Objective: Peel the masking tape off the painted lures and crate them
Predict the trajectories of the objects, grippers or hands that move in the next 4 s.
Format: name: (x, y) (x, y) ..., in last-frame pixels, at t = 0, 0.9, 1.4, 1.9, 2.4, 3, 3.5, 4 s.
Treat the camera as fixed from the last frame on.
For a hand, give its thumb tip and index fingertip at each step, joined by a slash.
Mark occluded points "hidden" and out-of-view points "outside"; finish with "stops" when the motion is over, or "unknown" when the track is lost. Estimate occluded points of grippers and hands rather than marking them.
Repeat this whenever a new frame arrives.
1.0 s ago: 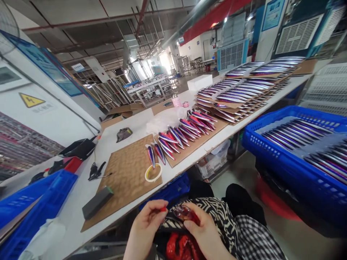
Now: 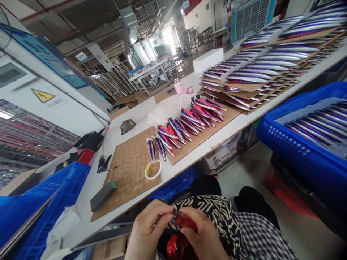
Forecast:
small clear bottle with red liquid: (185, 220) (186, 217) (187, 216) (183, 226) (207, 199) hidden hidden hidden
small red bottle cap: hidden (173, 207) (174, 207) (174, 213) (208, 189) hidden hidden hidden
left hand: (169, 214)/(174, 213) (170, 214)/(173, 205) (171, 206)/(172, 195) (172, 218)/(175, 207) (171, 231)/(178, 211) (172, 196)/(179, 194) (172, 214)/(179, 209) (175, 203)/(176, 191)
right hand: (187, 230)/(177, 213) (184, 224)/(178, 213) (183, 222)/(179, 215) (189, 241)/(185, 235) (206, 205)/(203, 192) (201, 211)/(189, 201) (209, 240)/(195, 232) (222, 227)/(211, 220)

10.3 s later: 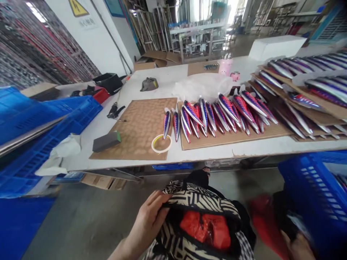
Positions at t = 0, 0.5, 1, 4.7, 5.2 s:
black and cream patterned bag with red lining: (200, 225) (200, 224) (199, 228) (234, 188) hidden
left hand: (166, 204)/(173, 199) (168, 202)/(171, 195) (165, 201)/(169, 191) (240, 168)/(236, 168) unknown

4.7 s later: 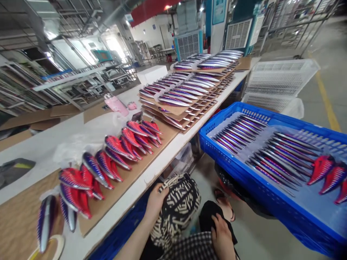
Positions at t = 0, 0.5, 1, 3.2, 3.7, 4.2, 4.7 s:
black and cream patterned bag with red lining: (176, 208) hidden hidden (167, 166) stops
right hand: (215, 226)/(212, 215) (218, 219)/(213, 209) (214, 215)/(210, 206) (199, 246)/(197, 234) (201, 247)/(198, 234) (203, 251)/(199, 235) (206, 250)/(200, 235)

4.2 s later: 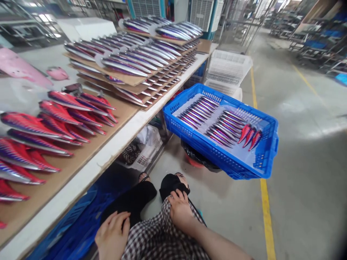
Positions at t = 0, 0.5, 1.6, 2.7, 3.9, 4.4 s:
left hand: (126, 219)/(129, 215) (126, 218)/(129, 215) (126, 221)/(130, 218) (138, 201)/(141, 199) (35, 198)/(45, 187) (57, 191)/(67, 186)
right hand: (171, 209)/(167, 199) (173, 207)/(168, 199) (178, 207)/(171, 198) (233, 161)/(232, 152) (231, 163)/(234, 154) (231, 163)/(234, 153)

